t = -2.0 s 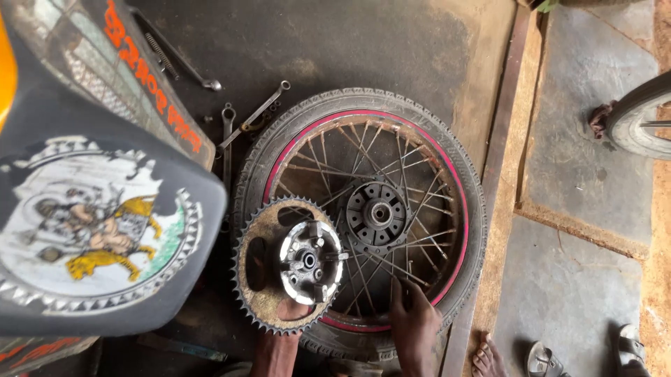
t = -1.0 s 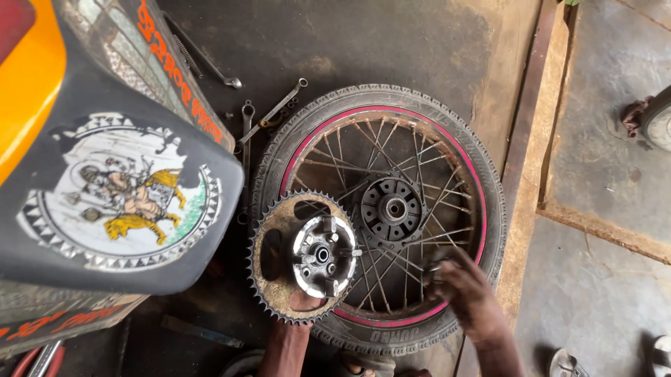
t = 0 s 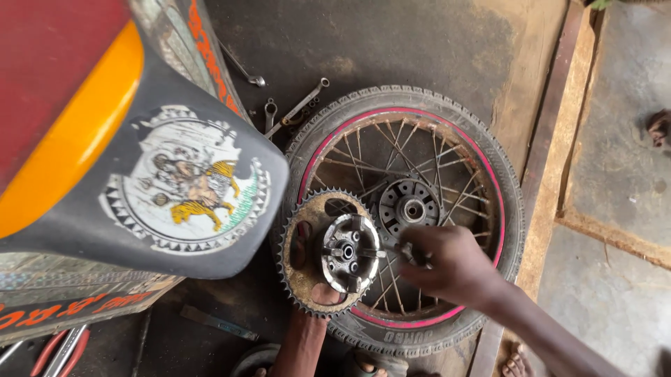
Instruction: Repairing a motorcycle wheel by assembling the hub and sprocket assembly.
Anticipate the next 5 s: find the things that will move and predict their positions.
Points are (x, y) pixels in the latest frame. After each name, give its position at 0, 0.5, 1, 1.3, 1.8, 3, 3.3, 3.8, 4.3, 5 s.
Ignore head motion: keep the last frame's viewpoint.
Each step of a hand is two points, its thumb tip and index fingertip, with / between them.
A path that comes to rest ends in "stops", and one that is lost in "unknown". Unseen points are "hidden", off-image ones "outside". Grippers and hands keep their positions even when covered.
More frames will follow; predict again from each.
toothed steel sprocket: (329, 253) (327, 254) (327, 250) (330, 247) (326, 251) (332, 250) (332, 264) (347, 278) (335, 286) (341, 333)
silver sprocket carrier hub: (349, 253) (344, 255) (346, 250) (348, 248) (339, 256) (347, 253) (352, 269) (365, 280) (357, 280) (365, 327)
bunch of short bolts: (412, 252) (369, 250) (392, 244) (426, 251) (361, 133) (303, 100) (303, 100) (303, 100) (303, 100) hidden
left hand: (298, 237)/(325, 220) (307, 242)/(327, 226) (293, 236)/(321, 218) (299, 243)/(323, 224) (294, 257)/(321, 243) (294, 246)/(331, 228) (303, 244)/(342, 223) (309, 279)/(352, 233) (314, 283)/(344, 240) (324, 346)/(349, 311)
right hand: (403, 255)/(403, 252) (349, 250)/(350, 238) (375, 246)/(372, 234) (444, 233)/(427, 236) (365, 123)/(357, 116) (360, 233)/(373, 179) (326, 313)/(356, 228) (339, 324)/(357, 233) (345, 333)/(341, 236) outside/(348, 276)

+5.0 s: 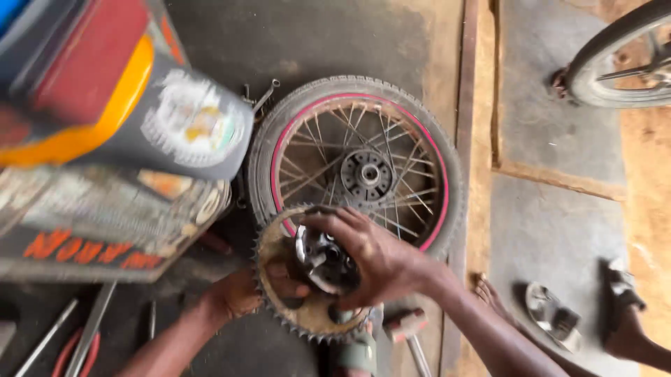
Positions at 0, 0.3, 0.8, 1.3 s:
toothed steel sprocket: (315, 274) (312, 286) (294, 316) (296, 326)
silver sprocket carrier hub: (329, 256) (326, 254) (313, 287) (293, 306)
left hand: (300, 283)/(319, 258) (298, 301)/(322, 261) (276, 353)/(300, 304) outside/(209, 273)
right hand: (334, 299)/(301, 206) (399, 307)/(407, 257) (359, 294)/(333, 291) (346, 314)/(335, 302)

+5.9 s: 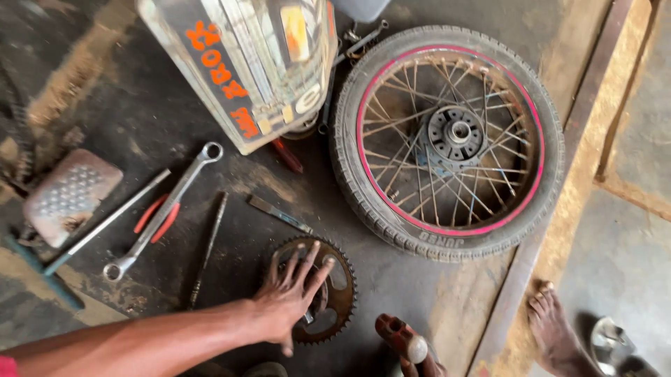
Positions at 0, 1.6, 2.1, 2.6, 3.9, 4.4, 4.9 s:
silver sprocket carrier hub: (309, 296) (338, 263) (333, 245) (319, 238) (326, 250) (318, 244) (221, 187)
red-headed hammer: (398, 335) hidden (431, 319) (434, 313) hidden (420, 351) (420, 351)
steel axle sleeve: hidden hidden (379, 268) (354, 247) (364, 270) (349, 265) (256, 184)
small metal nut: hidden hidden hidden hidden (384, 285) (427, 295) (459, 302)
left hand: (297, 363)/(320, 256) (322, 320)/(361, 218) (308, 260)/(356, 220) (276, 184)/(358, 200) (319, 229)/(340, 239) (314, 226)/(332, 236) (211, 154)/(239, 169)

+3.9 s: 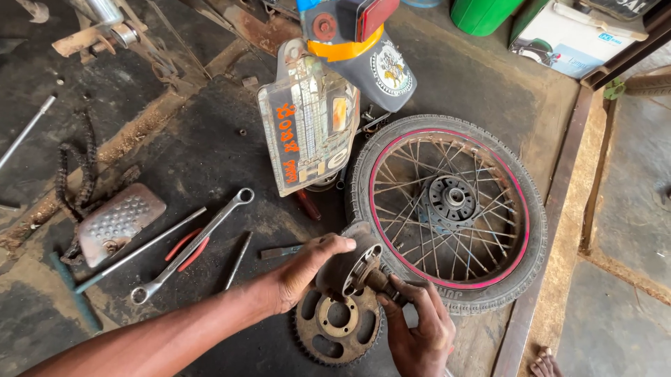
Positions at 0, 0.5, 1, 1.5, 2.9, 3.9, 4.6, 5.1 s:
silver sprocket carrier hub: (350, 264) (343, 260) (263, 208) (286, 236) (321, 272) (360, 298) (353, 312) (301, 335)
steel axle sleeve: (382, 283) (368, 280) (291, 208) (309, 245) hidden hidden hidden (353, 350)
small metal nut: (399, 295) (434, 313) (459, 327) (408, 338) (413, 368) stops
left hand: (349, 242)/(359, 258) (343, 242)/(352, 256) (262, 181)/(276, 196) (277, 213)/(298, 220) (326, 251)/(335, 269) (353, 306)/(326, 261) (348, 316)/(363, 286) (320, 327)/(348, 320)
right hand: (380, 294)/(396, 276) (356, 282)/(370, 269) (454, 336)/(462, 329) (399, 337)/(411, 331) (313, 311)/(349, 261) (356, 331)/(383, 285) (352, 348)/(394, 292) (389, 353)/(376, 326)

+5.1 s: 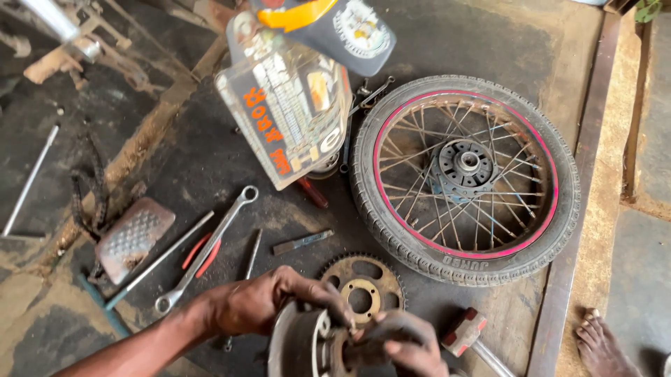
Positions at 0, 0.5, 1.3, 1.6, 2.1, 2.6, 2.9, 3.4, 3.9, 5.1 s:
silver sprocket carrier hub: (306, 340) (339, 315) (343, 296) (334, 305) (302, 278) (263, 270) (276, 302) (280, 313) (292, 294) (289, 286)
steel axle sleeve: (362, 351) hidden hidden hidden (408, 314) (410, 317) stops
red-handled screwdriver: (311, 193) (311, 193) (311, 193) (311, 193) (311, 193) (311, 193) (311, 193) (305, 227) (374, 342) hidden
left hand: (318, 334)/(347, 325) (317, 334)/(347, 295) (329, 312)/(314, 266) (321, 317)/(303, 273) (287, 283)/(283, 258) (253, 294)/(258, 258) (267, 325)/(280, 300) (280, 353)/(277, 322) (311, 313)/(272, 273) (312, 305)/(268, 269)
right hand: (404, 347)/(389, 320) (367, 335)/(368, 290) (351, 313)/(370, 281) (336, 322)/(350, 292) (405, 325)/(412, 320) unknown

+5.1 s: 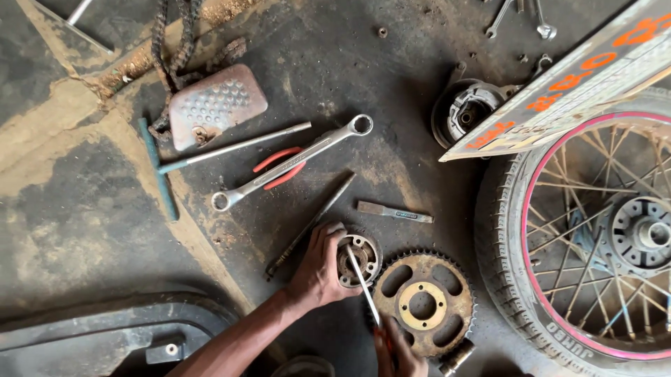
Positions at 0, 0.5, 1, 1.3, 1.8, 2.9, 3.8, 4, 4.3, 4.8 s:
red-handled screwdriver: hidden hidden (402, 356) (397, 359) (384, 358) (383, 358) (412, 360) (414, 355) (405, 363) (400, 358)
left hand: (366, 289)/(343, 231) (371, 283)/(344, 235) (375, 284)/(364, 224) (378, 281)/(363, 224) (379, 276)/(359, 222) (366, 293)/(357, 226) (384, 281)/(354, 225) (382, 276)/(355, 229) (385, 279)/(356, 232) (382, 279)/(350, 233)

